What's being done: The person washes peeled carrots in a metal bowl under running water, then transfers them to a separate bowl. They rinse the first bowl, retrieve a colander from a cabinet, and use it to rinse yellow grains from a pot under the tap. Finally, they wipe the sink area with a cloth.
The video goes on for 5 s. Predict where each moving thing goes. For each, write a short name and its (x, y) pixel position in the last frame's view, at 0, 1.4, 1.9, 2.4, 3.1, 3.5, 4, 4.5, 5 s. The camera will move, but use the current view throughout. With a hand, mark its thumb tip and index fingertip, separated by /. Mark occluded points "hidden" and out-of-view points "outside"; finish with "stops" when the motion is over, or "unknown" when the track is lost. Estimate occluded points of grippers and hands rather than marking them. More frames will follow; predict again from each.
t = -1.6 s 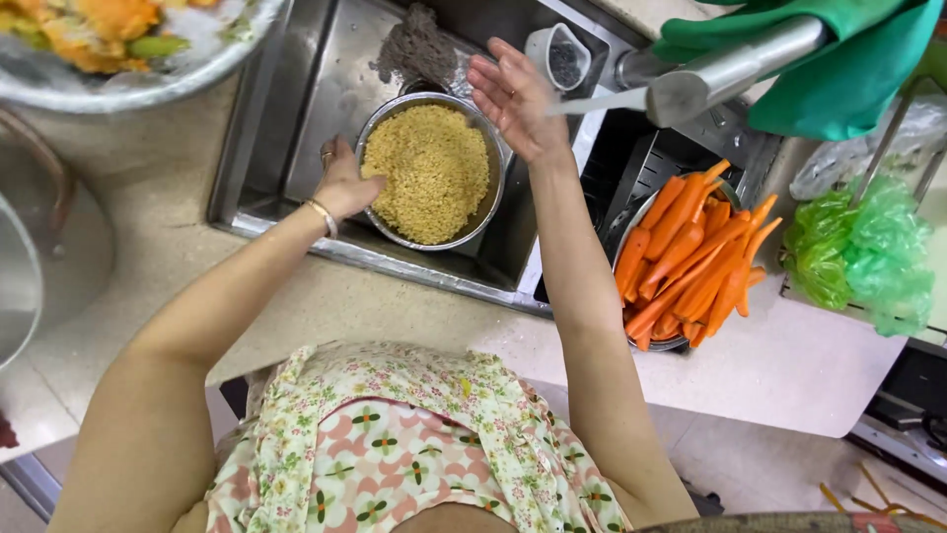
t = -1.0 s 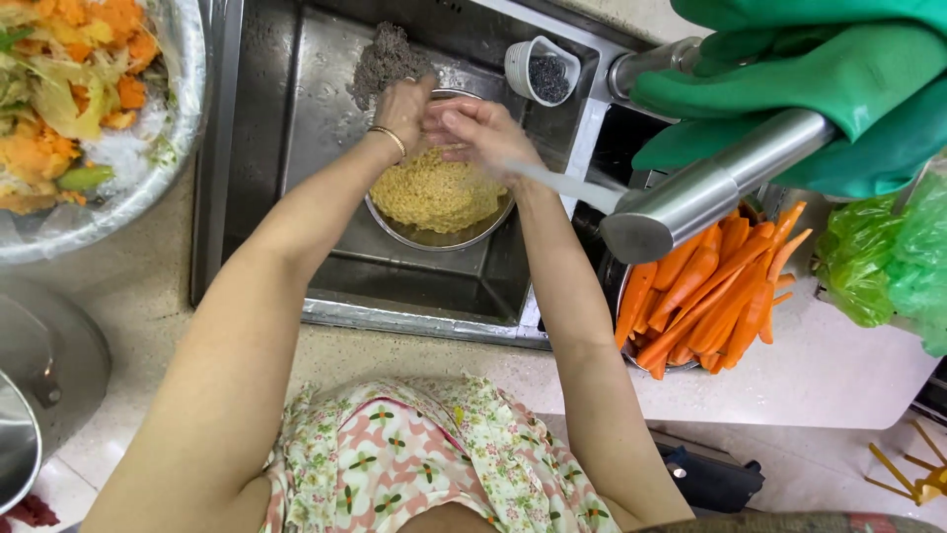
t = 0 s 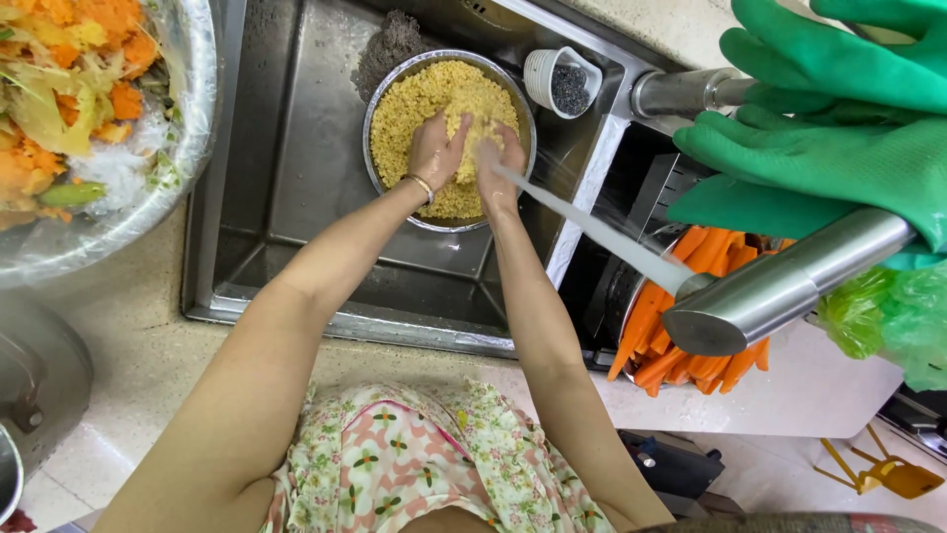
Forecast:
metal colander of yellow grains: (448, 141) (448, 141) (448, 141) (448, 148) (450, 152) (449, 137) (452, 133) (439, 152) (480, 187)
left hand: (468, 118)/(458, 124) (456, 166)/(469, 163) (523, 156)/(520, 152) (573, 154)/(558, 143) (484, 127)/(490, 139) (473, 141)/(470, 114) (554, 142)/(544, 107) (348, 119)/(364, 125) (354, 130)/(415, 118)
right hand: (482, 136)/(486, 124) (486, 138)/(472, 144) (509, 167)/(489, 158) (508, 181)/(500, 163) (500, 122)/(497, 103) (530, 111)/(537, 107) (549, 119)/(534, 118) (534, 149)/(513, 147) (641, 230)/(586, 186)

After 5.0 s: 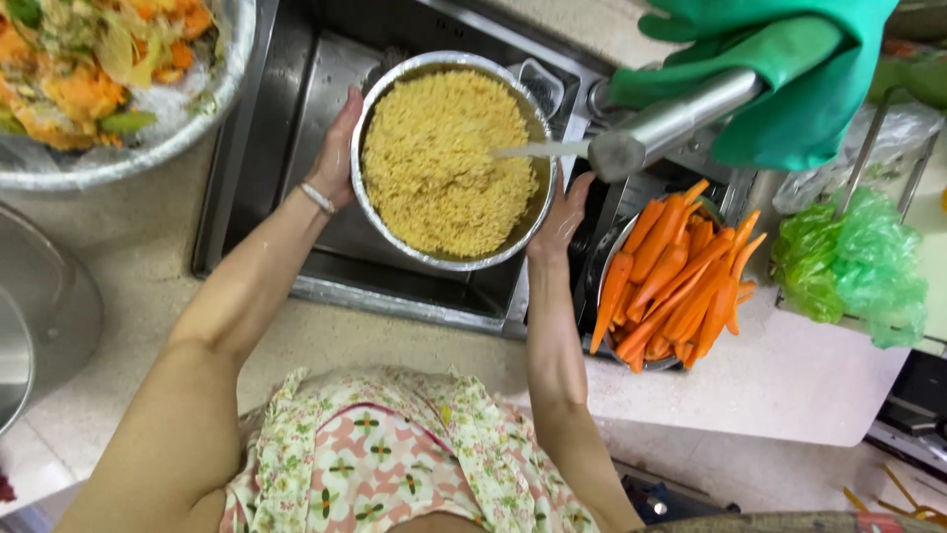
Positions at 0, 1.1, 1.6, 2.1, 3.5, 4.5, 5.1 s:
metal colander of yellow grains: (453, 161) (465, 177) (503, 212) (472, 105) (475, 189) (485, 104) (461, 211)
left hand: (343, 91)/(396, 98) (383, 104)/(422, 112) (434, 144)/(467, 124) (339, 9)/(395, 28) (395, 114)/(431, 126) (370, 24)/(425, 44) (396, 164)/(417, 166)
right hand: (593, 190)/(545, 162) (580, 208)/(553, 179) (607, 255)/(583, 220) (606, 139)/(580, 122) (581, 229)/(549, 203) (605, 158)/(582, 134) (571, 224)/(552, 195)

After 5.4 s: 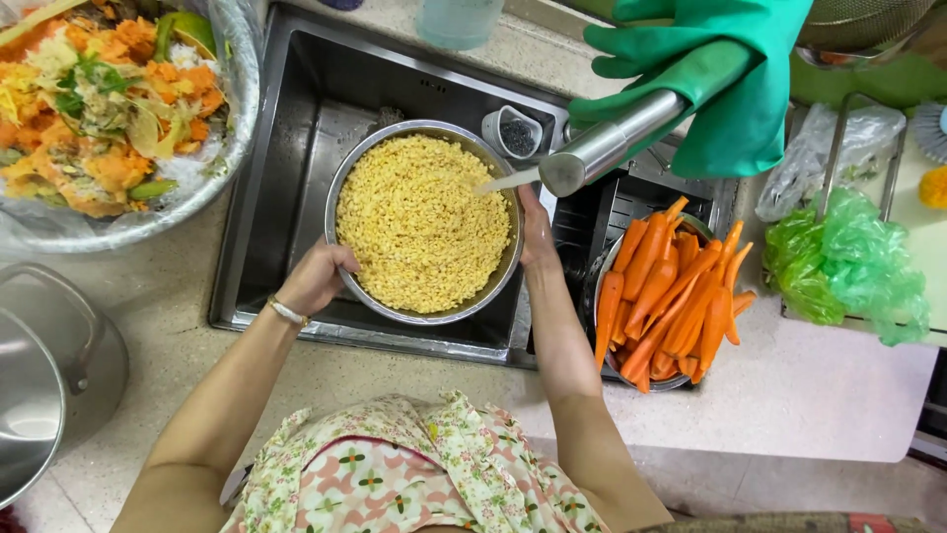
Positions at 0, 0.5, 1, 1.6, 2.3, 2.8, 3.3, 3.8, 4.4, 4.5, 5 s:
metal colander of yellow grains: (425, 222) (467, 226) (420, 255) (345, 301) outside outside outside outside outside outside hidden
dark red cloth: (10, 523) (10, 523) (10, 523) (10, 523) (10, 523) (10, 523) (10, 523) outside (182, 291) (145, 333) (350, 368)
left hand: (354, 259)/(350, 240) (401, 274)/(393, 230) (363, 299)/(352, 255) (234, 287)/(283, 266) outside outside unknown
right hand: (527, 178)/(501, 165) (626, 162)/(644, 157) (515, 234)/(489, 234) (482, 289)/(468, 271) (26, 335)/(61, 295) outside outside outside (235, 278)/(246, 245) (207, 310)/(226, 275) (370, 344)/(336, 307)

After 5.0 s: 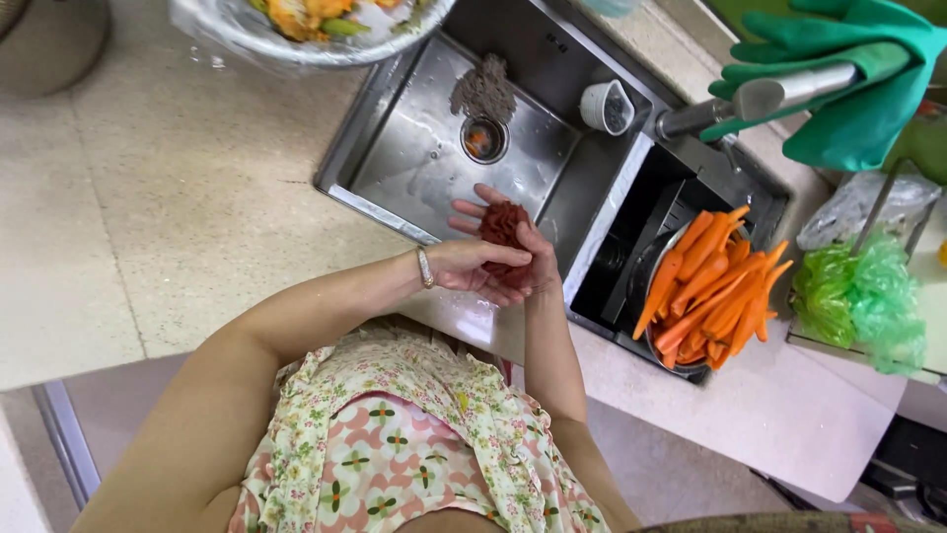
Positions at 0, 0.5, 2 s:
dark red cloth: (505, 234) (557, 213) (283, 153)
left hand: (524, 251)/(527, 274) (552, 238)/(549, 233) (636, 143)/(629, 148)
right hand: (523, 220)/(484, 188) (576, 155)/(560, 181) (661, 139)/(656, 153)

